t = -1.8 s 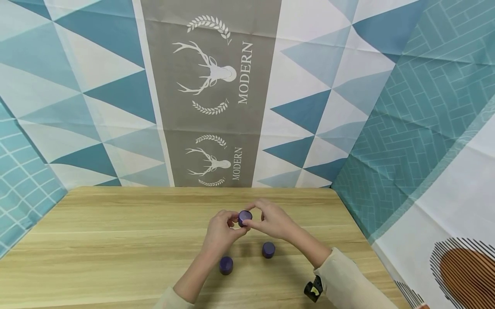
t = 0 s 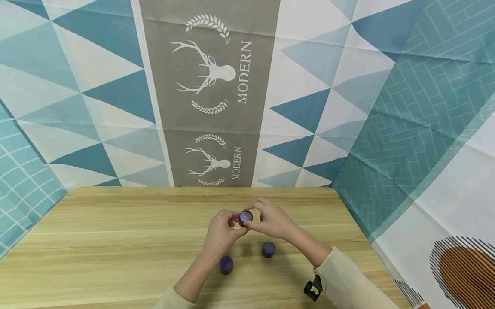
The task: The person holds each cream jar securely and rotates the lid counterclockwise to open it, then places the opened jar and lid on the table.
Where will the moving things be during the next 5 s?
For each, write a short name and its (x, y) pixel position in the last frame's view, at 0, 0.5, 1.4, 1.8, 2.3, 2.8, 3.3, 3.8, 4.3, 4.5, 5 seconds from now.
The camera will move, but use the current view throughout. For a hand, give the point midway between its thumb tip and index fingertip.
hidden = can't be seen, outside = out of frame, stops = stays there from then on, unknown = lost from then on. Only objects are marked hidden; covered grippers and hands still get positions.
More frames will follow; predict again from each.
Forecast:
round purple jar lid: (246, 216) (246, 216) (247, 218) (249, 219) (251, 220) (253, 218) (257, 218) (261, 221) (263, 223) stops
right hand: (239, 219) (239, 217) (241, 220) (239, 221) (241, 224) (246, 223) (252, 221) (255, 223) (259, 226) stops

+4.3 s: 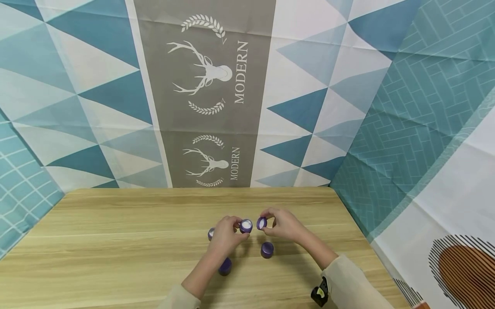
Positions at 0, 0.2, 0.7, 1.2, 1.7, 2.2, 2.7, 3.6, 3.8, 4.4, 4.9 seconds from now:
round purple jar lid: (261, 223) (262, 224) (262, 226) (261, 229) (261, 231) stops
left hand: (242, 233) (242, 232) (241, 234) (242, 236) (243, 239) (243, 239) (244, 241) (244, 242) (248, 248) (255, 254) (260, 256)
right hand: (257, 226) (257, 227) (258, 228) (258, 231) (257, 233) (257, 235) (259, 235) (265, 238) (269, 243) (268, 251) (267, 253)

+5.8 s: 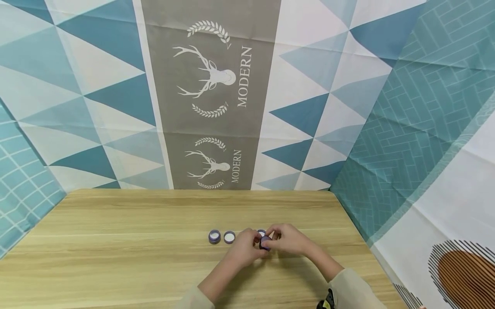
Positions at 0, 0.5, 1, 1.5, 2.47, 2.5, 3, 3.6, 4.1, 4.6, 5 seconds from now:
small purple cream jar with lid: (265, 244) (263, 243) (260, 242) (256, 241) stops
left hand: (262, 252) (259, 253) (255, 253) (253, 250) stops

